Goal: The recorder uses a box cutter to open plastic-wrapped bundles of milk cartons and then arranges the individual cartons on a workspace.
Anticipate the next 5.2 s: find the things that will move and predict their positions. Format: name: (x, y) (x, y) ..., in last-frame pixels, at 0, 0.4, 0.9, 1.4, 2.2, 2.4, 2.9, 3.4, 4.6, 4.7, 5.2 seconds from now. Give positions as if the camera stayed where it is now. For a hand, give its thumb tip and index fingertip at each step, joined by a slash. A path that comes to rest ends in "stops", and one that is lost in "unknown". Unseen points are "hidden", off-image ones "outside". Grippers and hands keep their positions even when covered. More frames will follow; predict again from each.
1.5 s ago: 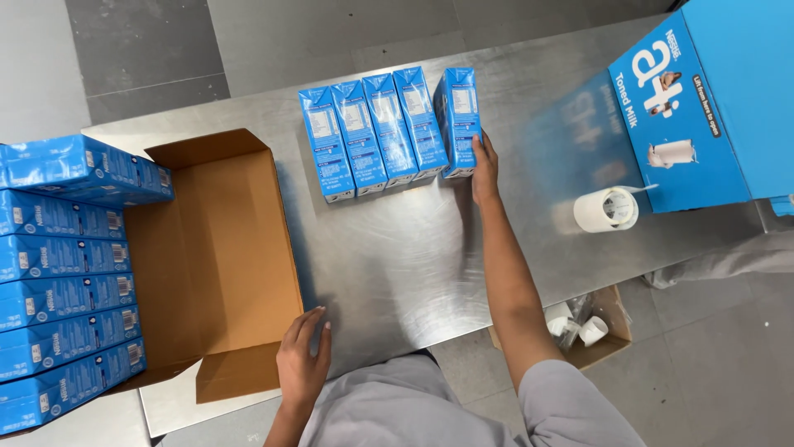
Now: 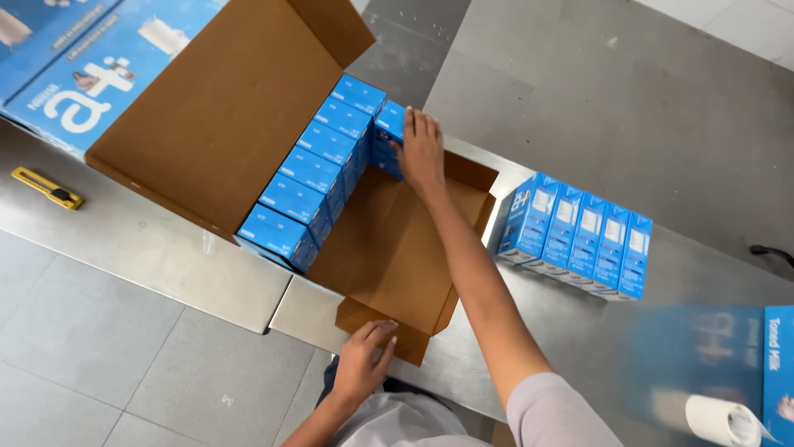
blue milk carton: (392, 134) (456, 247) (566, 328) (597, 325) (637, 248) (638, 242) (642, 234) (654, 256) stops
blue milk carton: (278, 240) (278, 240) (278, 240) (278, 240) (278, 240) (278, 240) (278, 240) (276, 237) (500, 310) (497, 307) (490, 291)
left hand: (392, 340)/(394, 327) (415, 329)/(420, 316) (439, 329)/(445, 318) (450, 328)/(456, 317) (448, 322)/(452, 311) (445, 323)/(449, 312) (445, 327)/(449, 316) (373, 344)/(373, 330) (402, 328)/(408, 317) stops
right hand: (389, 145)/(407, 108) (469, 285)/(502, 268) (666, 388)/(671, 400) (584, 334)/(602, 341) (639, 267)/(642, 255) (635, 259)/(638, 247) (597, 229)/(622, 209) (272, 274)/(266, 224) (452, 322)/(500, 316) (453, 326)/(501, 316) (455, 325)/(495, 295)

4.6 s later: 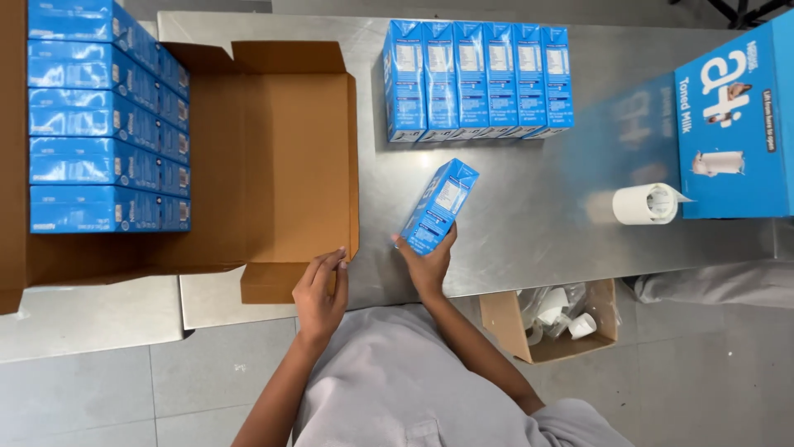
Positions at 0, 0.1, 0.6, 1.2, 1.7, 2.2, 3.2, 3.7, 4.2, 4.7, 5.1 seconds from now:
blue milk carton: (439, 207) (436, 205) (422, 193) (424, 185) (438, 195) (451, 181) (564, 195) (580, 187) stops
blue milk carton: (105, 211) (105, 211) (105, 211) (105, 211) (105, 211) (105, 211) (105, 211) (105, 211) (118, 210) (335, 232) (476, 205)
left hand: (340, 262)/(341, 250) (341, 263)/(341, 251) (341, 264)/(342, 251) (336, 264)/(336, 251) (309, 275)/(305, 262) (318, 271)/(318, 260) (360, 265)/(360, 253) (346, 269)/(324, 248) (339, 269)/(311, 246) (302, 269)/(288, 258) (298, 259)/(284, 246)
right hand: (400, 235)/(446, 212) (402, 238)/(447, 212) (403, 236)/(434, 193) (398, 204)/(451, 166) (199, 220)/(172, 179) (436, 206)/(480, 181) (547, 212)/(586, 201) (333, 193)/(335, 159) (177, 225)/(150, 194) (376, 255)/(386, 224) (514, 196)/(538, 180)

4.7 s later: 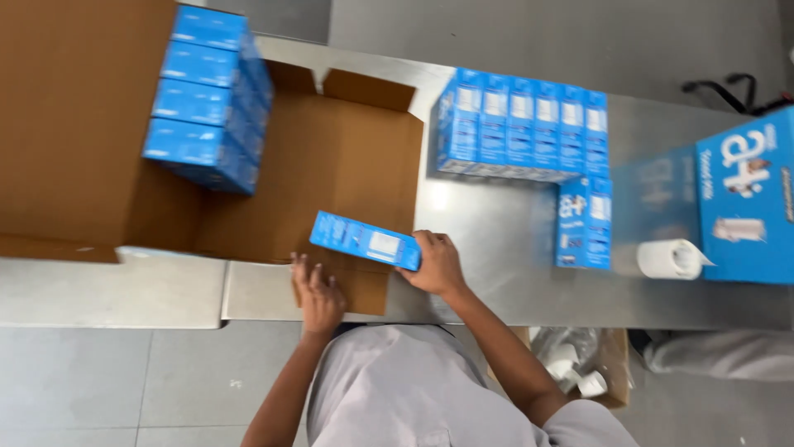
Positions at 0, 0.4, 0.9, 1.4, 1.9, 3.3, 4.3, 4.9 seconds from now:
blue milk carton: (366, 241) (497, 226) (524, 212) (567, 209) (566, 200) stops
blue milk carton: (198, 151) (198, 151) (198, 151) (198, 151) (198, 151) (395, 208) (524, 209) (539, 197)
left hand: (330, 276)/(319, 264) (327, 267)/(317, 253) (325, 258)/(317, 242) (329, 249)/(323, 234) (330, 247)/(324, 231) (339, 254)/(328, 238) (335, 245)/(332, 228) (336, 244)/(331, 226)
right hand: (401, 267)/(412, 238) (533, 219)/(556, 205) (473, 239)/(509, 212) (534, 253)/(556, 216) (552, 246)/(562, 209) (423, 240)/(441, 210) (497, 247)/(522, 220) (532, 246)/(544, 211)

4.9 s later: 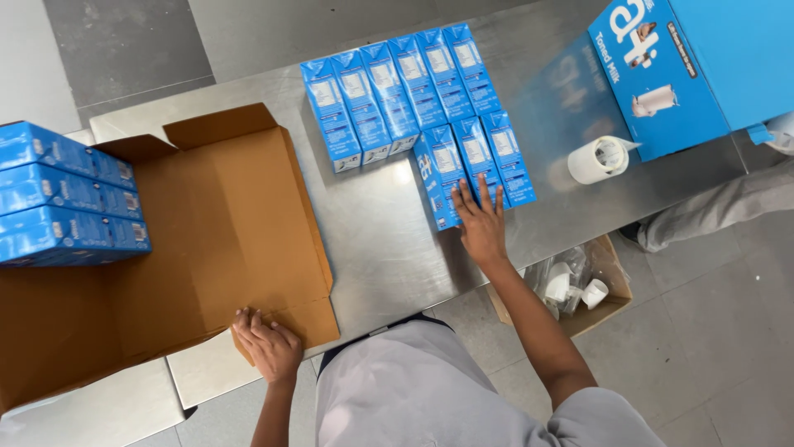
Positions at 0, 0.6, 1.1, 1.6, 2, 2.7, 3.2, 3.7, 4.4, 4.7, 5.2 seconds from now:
blue milk carton: (72, 235) (72, 235) (107, 258) (327, 258) (368, 233) (401, 192) (402, 183) (402, 175) stops
blue milk carton: (68, 191) (68, 191) (68, 191) (68, 191) (68, 191) (68, 191) (68, 191) (79, 208) (263, 239) (356, 241) (384, 238)
left hand: (272, 324)/(257, 312) (293, 327)/(275, 315) (283, 332)/(268, 320) (267, 328)/(254, 316) (267, 318)/(257, 307) (265, 323)/(256, 310) (265, 322)/(254, 309) (292, 321)/(277, 310) (288, 319)/(272, 307) (282, 318)/(270, 306) (275, 314)/(266, 303)
right hand: (463, 223)/(453, 187) (242, 268)/(219, 215) (128, 270)/(92, 243) (372, 251)/(359, 217) (348, 298)/(368, 235) (403, 244)/(401, 200) (432, 223)/(414, 189) (112, 255)/(60, 195) (300, 261)/(303, 227) (378, 198)/(380, 171) (368, 296)/(410, 243)

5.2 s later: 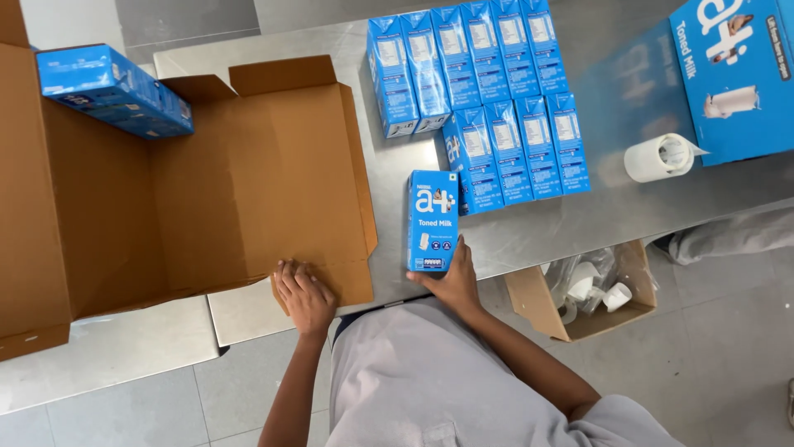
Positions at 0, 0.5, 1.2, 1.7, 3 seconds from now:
blue milk carton: (433, 222) (388, 217) (441, 179) (456, 170) (459, 174)
blue milk carton: (114, 91) (114, 91) (114, 91) (114, 91) (242, 137)
left hand: (311, 278)/(303, 264) (313, 278)/(304, 263) (315, 277)/(309, 263) (316, 276)/(310, 261) (344, 276)/(327, 259)
right hand: (408, 280)/(460, 233) (377, 276)/(392, 235) (410, 229)/(429, 193) (442, 226)/(450, 189) (286, 177)/(288, 127)

